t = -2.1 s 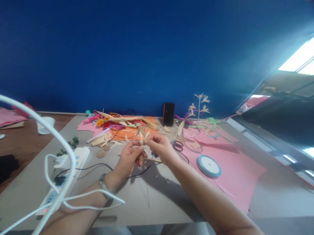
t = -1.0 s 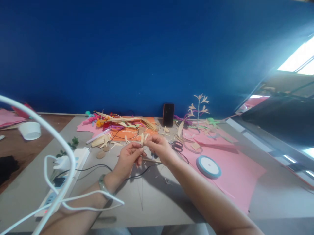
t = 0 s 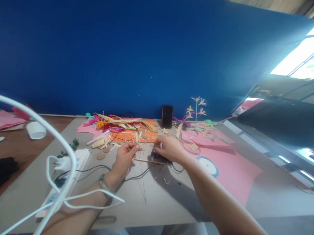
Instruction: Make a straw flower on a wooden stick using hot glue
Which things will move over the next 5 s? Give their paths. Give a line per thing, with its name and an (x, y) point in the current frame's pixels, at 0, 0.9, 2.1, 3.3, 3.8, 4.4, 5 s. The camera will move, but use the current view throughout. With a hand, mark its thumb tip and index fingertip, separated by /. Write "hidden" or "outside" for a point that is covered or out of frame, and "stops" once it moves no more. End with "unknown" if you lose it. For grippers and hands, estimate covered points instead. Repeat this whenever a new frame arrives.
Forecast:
straw flower on thin stem: (138, 140) (137, 140) (140, 142) (140, 141) (141, 142) (142, 142) (149, 153)
black hot glue gun: (156, 154) (164, 141) (159, 149) (159, 150) (160, 150) (170, 141) (165, 139)
left hand: (141, 145)/(137, 147) (140, 147)/(137, 148) (142, 147)/(140, 149) (142, 146)/(141, 150) (142, 147)/(141, 150) (143, 148)/(143, 152) (149, 155)/(148, 159)
right hand: (156, 148)/(155, 147) (165, 148)/(165, 143) (156, 154)/(160, 165) (155, 155)/(161, 166) (156, 155)/(161, 165) (160, 147)/(163, 155) (152, 149)/(155, 153)

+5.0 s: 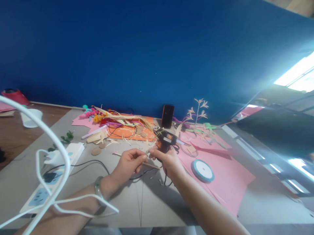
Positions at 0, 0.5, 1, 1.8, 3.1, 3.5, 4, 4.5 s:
straw flower on thin stem: (148, 153) (148, 152) (147, 151) (141, 148) (131, 135) (129, 134) stops
black hot glue gun: (166, 140) (165, 140) (165, 140) (163, 144) (164, 139) (164, 141) (157, 149) (167, 141)
left hand: (147, 155)/(145, 158) (147, 157)/(145, 159) (146, 157)/(143, 159) (141, 154)/(139, 157) (132, 140)/(130, 141) (130, 138)/(128, 140) stops
right hand: (151, 149)/(154, 153) (151, 150)/(154, 156) (150, 150)/(152, 154) (151, 152)/(149, 150) (157, 144)/(159, 147) (158, 146)/(160, 148) (163, 155)/(162, 151) (165, 147)/(162, 151)

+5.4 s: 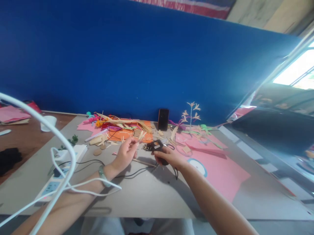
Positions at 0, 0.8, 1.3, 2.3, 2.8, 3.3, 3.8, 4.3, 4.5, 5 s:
straw flower on thin stem: (141, 138) (138, 140) (141, 140) (138, 140) (130, 137) (130, 139) (128, 138) (130, 138) (128, 138) (124, 137)
black hot glue gun: (156, 147) (155, 146) (155, 146) (154, 146) (163, 140) (163, 142) (150, 137) (146, 136) stops
left hand: (138, 144)/(137, 145) (137, 144)/(136, 146) (137, 146)/(137, 148) (136, 146)/(136, 147) (132, 140)/(128, 142) (132, 142)/(128, 143) (130, 141)/(126, 142) (131, 142)/(128, 143) (129, 141)/(126, 142) (127, 140)/(123, 141)
right hand: (153, 152)/(156, 158) (152, 150)/(155, 157) (151, 150)/(155, 159) (149, 150)/(154, 159) (156, 147)/(159, 149) (157, 147)/(153, 148) (145, 141)/(143, 141) (138, 145)/(140, 144) (139, 146)/(142, 145) (146, 145)/(143, 140)

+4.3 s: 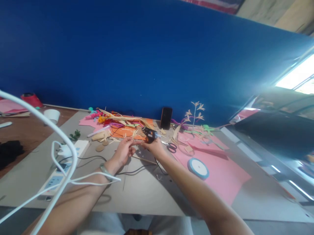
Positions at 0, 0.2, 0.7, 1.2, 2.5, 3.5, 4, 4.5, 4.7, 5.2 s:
straw flower on thin stem: (133, 136) (132, 135) (128, 134) (128, 134) (129, 134) (130, 133) (129, 133) (127, 130) (124, 128) (124, 128)
black hot glue gun: (150, 134) (149, 133) (149, 135) (150, 136) (169, 144) stops
left hand: (135, 139)/(132, 140) (133, 138)/(130, 139) (130, 137)/(126, 138) (130, 137)/(126, 138) (132, 137)/(127, 138) (132, 138)/(127, 138) (131, 137)/(127, 138) (129, 136)/(125, 136) (126, 134)/(122, 135) (126, 133)/(123, 134)
right hand: (141, 143)/(144, 142) (142, 144)/(145, 143) (149, 143)/(146, 138) (150, 143)/(149, 138) (174, 150)/(174, 140) unknown

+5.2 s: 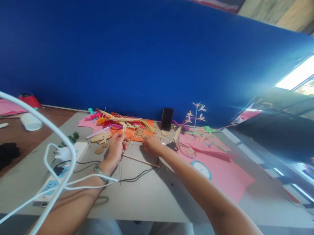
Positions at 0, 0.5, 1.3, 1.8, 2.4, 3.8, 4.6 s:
straw flower on thin stem: (124, 130) (122, 129) (124, 130) (125, 131) (125, 131) (137, 137) (134, 135)
left hand: (126, 135)/(123, 136) (124, 134)/(121, 135) (125, 135)/(122, 136) (126, 135)/(123, 136) (126, 135)/(123, 136) (136, 141)/(137, 145) (134, 139)/(133, 143)
right hand: (144, 146)/(143, 147) (130, 147)/(130, 147) (138, 145)/(138, 146) (152, 143)/(148, 146) (141, 140)/(141, 141) (138, 140)/(140, 143) (141, 142)/(136, 139)

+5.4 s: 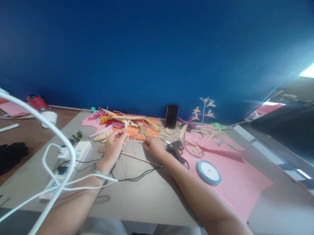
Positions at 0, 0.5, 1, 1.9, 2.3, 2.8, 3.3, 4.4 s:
straw flower on thin stem: (126, 127) (128, 129) (129, 129) (136, 133) (137, 134) (136, 134) (137, 134) (143, 138)
left hand: (128, 133)/(126, 133) (128, 134)/(127, 134) (131, 135)/(128, 135) (137, 140)/(135, 140) (138, 141)/(136, 141) (138, 140)/(136, 141) (139, 141)/(136, 142) (145, 147)/(139, 146)
right hand: (146, 144)/(145, 145) (145, 143)/(144, 142) (147, 137)/(146, 138) (145, 133)/(146, 135) (144, 134)/(145, 137) (142, 138)/(143, 138) (142, 139)/(141, 139) (145, 141)/(144, 131)

